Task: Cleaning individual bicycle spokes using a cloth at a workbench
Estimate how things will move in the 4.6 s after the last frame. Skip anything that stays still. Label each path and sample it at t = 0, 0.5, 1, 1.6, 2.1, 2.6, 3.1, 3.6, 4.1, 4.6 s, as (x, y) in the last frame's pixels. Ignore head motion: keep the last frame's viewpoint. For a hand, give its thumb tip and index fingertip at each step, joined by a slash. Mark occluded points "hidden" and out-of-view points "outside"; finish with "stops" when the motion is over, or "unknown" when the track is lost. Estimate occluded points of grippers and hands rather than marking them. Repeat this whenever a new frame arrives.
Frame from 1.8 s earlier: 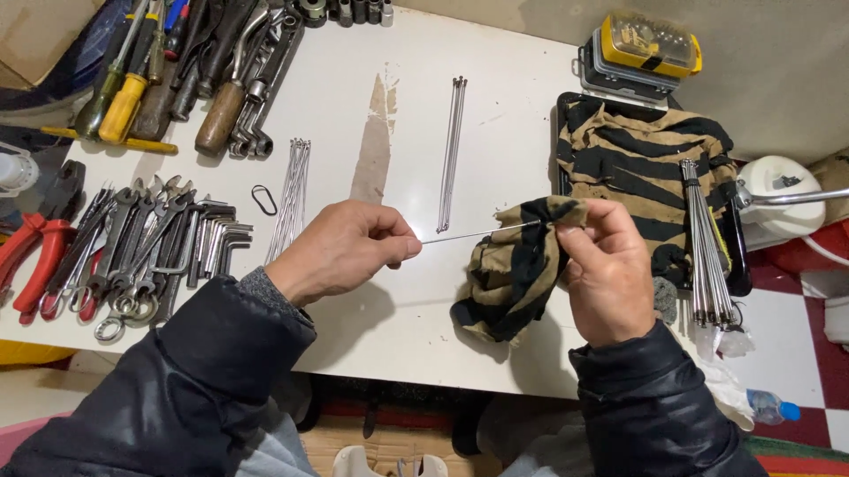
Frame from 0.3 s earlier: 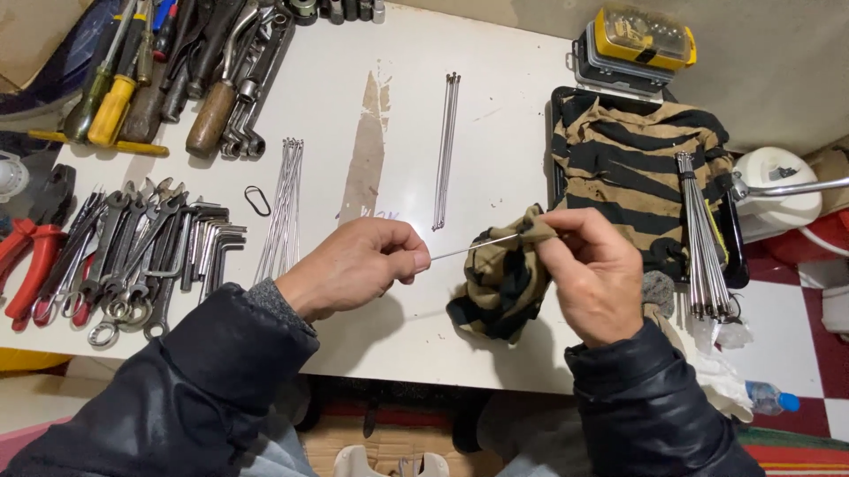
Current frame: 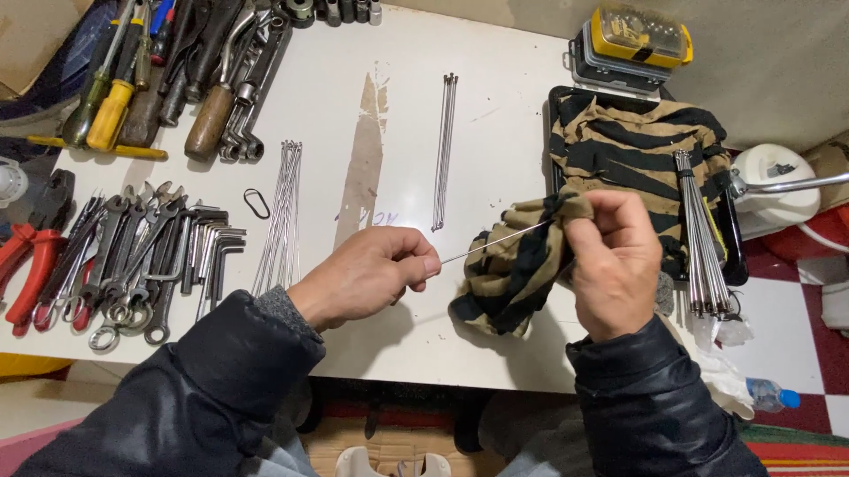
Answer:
metal bicycle spoke: (446, 261) (464, 282) (476, 296) (484, 312) (484, 312) (483, 313) (478, 299) (480, 306) stops
left hand: (432, 260)/(432, 277) (455, 294)/(455, 301) (474, 303)/(476, 309) (484, 326)/(482, 333) (477, 325)/(481, 337) (473, 324)/(486, 337) (477, 318)/(477, 320) (478, 324)/(478, 327) (478, 325)/(480, 331) (473, 321)/(485, 331)
right hand: (574, 213)/(577, 196) (553, 219)/(556, 202) (558, 212)/(565, 197) (545, 217)/(550, 203) (553, 218)/(560, 212) (553, 217)/(558, 204) (562, 219)/(569, 205) (555, 216)/(565, 200) (559, 209)/(567, 198) (546, 218)/(549, 211)

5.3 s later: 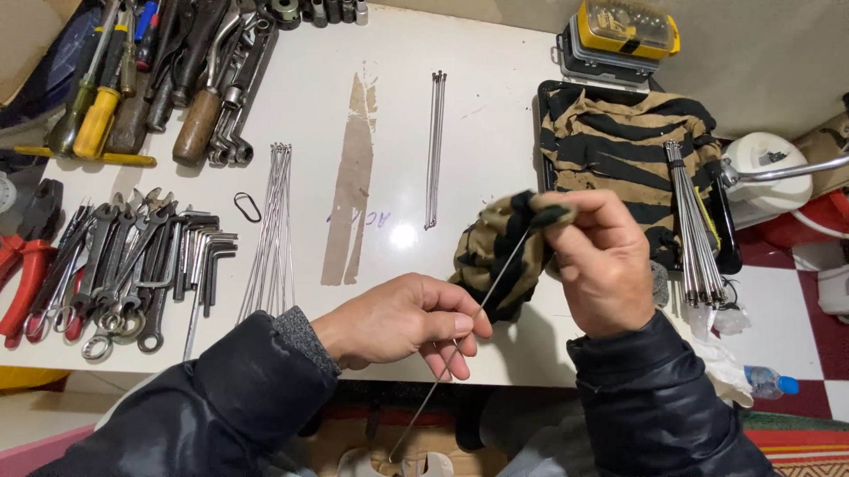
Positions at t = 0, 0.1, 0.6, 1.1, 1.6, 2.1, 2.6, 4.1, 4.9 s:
tan and black striped rag: (504, 254) (502, 262) (513, 251) (504, 264) (501, 255) (482, 250) (496, 253) (485, 262) (484, 261)
left hand: (469, 322)/(485, 336) (468, 329)/(484, 343) (471, 322)/(483, 334) (479, 329)/(480, 336) (468, 321)/(487, 332) (471, 313)/(489, 319) (482, 318)/(485, 313) (496, 346)/(471, 350) (490, 338)/(477, 350)
right hand: (546, 217)/(549, 201) (537, 222)/(539, 208) (561, 215)/(566, 196) (544, 221)/(544, 214) (546, 231)/(546, 209) (517, 242)/(505, 205) (534, 242)/(518, 206) (537, 235)/(538, 245) (532, 234)/(543, 255)

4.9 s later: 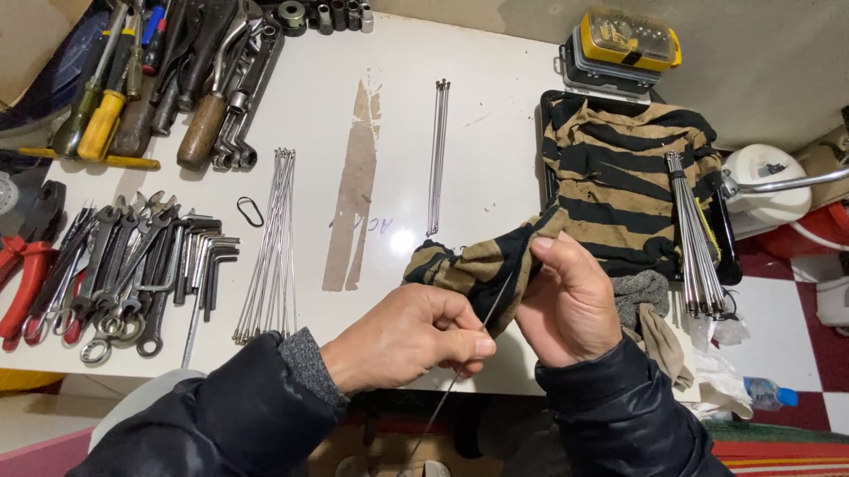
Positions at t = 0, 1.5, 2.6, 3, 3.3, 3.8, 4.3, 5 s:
metal bicycle spoke: (483, 327) (481, 316) (418, 231) (392, 214) (371, 197) (458, 246) (480, 288) (487, 312)
tan and black striped rag: (488, 268) (490, 261) (455, 294) (458, 286) (510, 249) (494, 272) (506, 259) (512, 265)
left hand: (493, 345)/(480, 357) (489, 338)/(480, 329) (460, 246)/(458, 249) (436, 220)/(438, 223) (406, 199)/(410, 206) (452, 252)/(473, 256) (475, 289)/(490, 300) (490, 338)/(485, 332)
right hand: (536, 242)/(547, 262) (539, 235)/(524, 201) (498, 276)/(490, 236) (494, 281)/(487, 298) (574, 235)/(553, 236) (516, 246)/(512, 250) (547, 225)/(536, 210) (545, 224)/(547, 219)

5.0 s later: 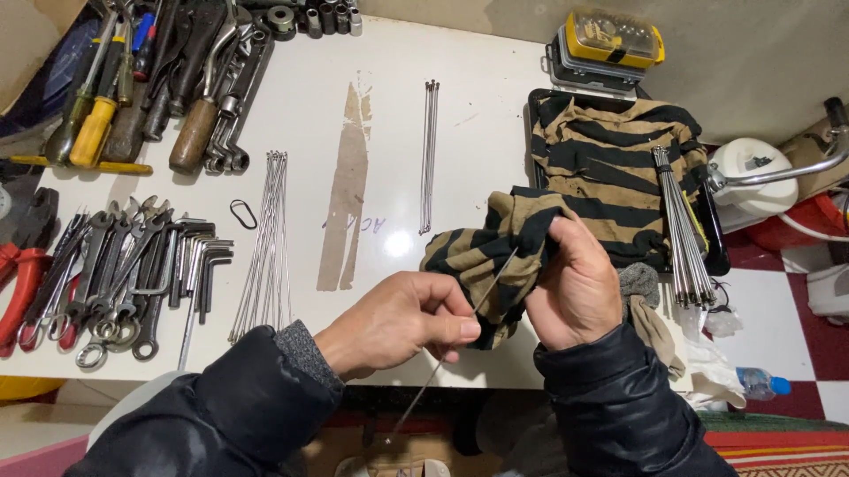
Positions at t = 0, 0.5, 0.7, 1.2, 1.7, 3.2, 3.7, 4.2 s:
metal bicycle spoke: (478, 306) (475, 311) (482, 313) (476, 315) (489, 326) (479, 312) (475, 311) (482, 310)
left hand: (481, 331)/(476, 326) (481, 339)/(463, 329) (484, 336)/(481, 334) (483, 339)/(469, 335) (483, 350)/(499, 360) (482, 339)/(490, 344) (475, 345)/(466, 334) (478, 328)/(491, 334)
right hand: (530, 217)/(530, 212) (533, 216)/(530, 211) (534, 215)/(530, 211) (529, 217)/(529, 215) (552, 218)/(525, 196) (544, 214)/(540, 202) (542, 212)/(542, 200) (542, 219)/(533, 200)

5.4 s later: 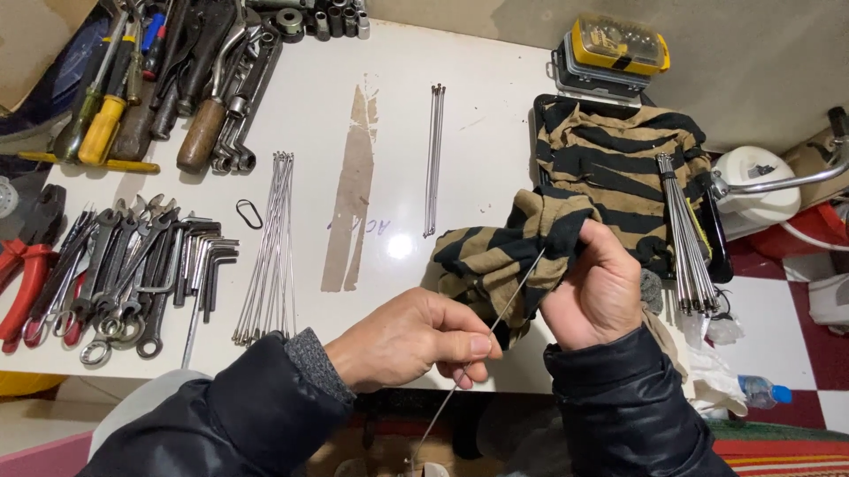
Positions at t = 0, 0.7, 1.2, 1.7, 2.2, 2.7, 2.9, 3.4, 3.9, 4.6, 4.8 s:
metal bicycle spoke: (496, 323) (489, 317) (488, 319) (499, 320) (490, 318) (481, 293) (490, 305) (501, 293) (505, 284) (496, 235) (511, 253)
tan and black striped rag: (512, 258) (513, 259) (512, 260) (519, 257) (519, 258) (479, 274) (500, 264) (517, 266) (509, 265) (477, 306) (502, 273)
left hand: (495, 348)/(497, 354) (495, 348)/(469, 347) (494, 347)/(485, 343) (486, 349)/(500, 367) (493, 361)/(460, 355) (482, 319)/(485, 332) (489, 334)/(499, 346) (483, 338)/(483, 336) (488, 328)/(491, 323) (471, 307)/(461, 297) (480, 324)/(469, 311)
right hand: (554, 219)/(550, 198) (567, 220)/(540, 196) (550, 222)/(545, 206) (576, 222)/(555, 200) (574, 221)/(550, 197) (507, 256)/(476, 235) (549, 229)/(526, 203) (561, 238)/(551, 224) (555, 222)/(547, 203) (487, 276)/(479, 264) (532, 235)/(520, 224)

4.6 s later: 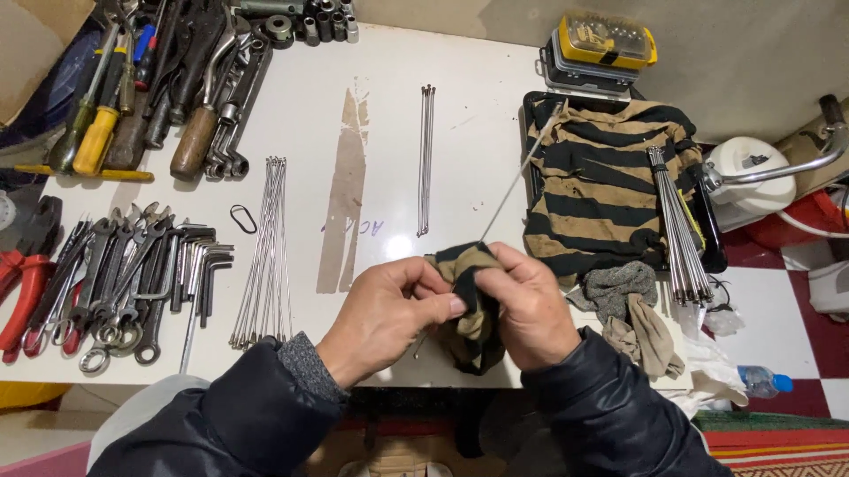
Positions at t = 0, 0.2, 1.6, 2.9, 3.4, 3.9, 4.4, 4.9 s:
metal bicycle spoke: (486, 232) (500, 249) (519, 299) (524, 297) (531, 292) (519, 286) (526, 293) (513, 282)
tan and black striped rag: (470, 302) (491, 269) (531, 251) (543, 245) (540, 244) (540, 249) (537, 247) (521, 256)
left hand: (462, 304)/(453, 294) (472, 320)/(461, 308) (474, 373)/(489, 389) (482, 363)/(467, 368) (481, 359)/(494, 369) (485, 361)/(456, 352) (485, 360)/(496, 363) (482, 345)/(475, 347)
right hand: (479, 273)/(470, 261) (520, 229)/(508, 220) (586, 199)/(562, 169) (606, 204)/(584, 161) (611, 201)/(592, 163) (596, 203)/(581, 162) (599, 198)/(581, 170) (573, 206)/(559, 204)

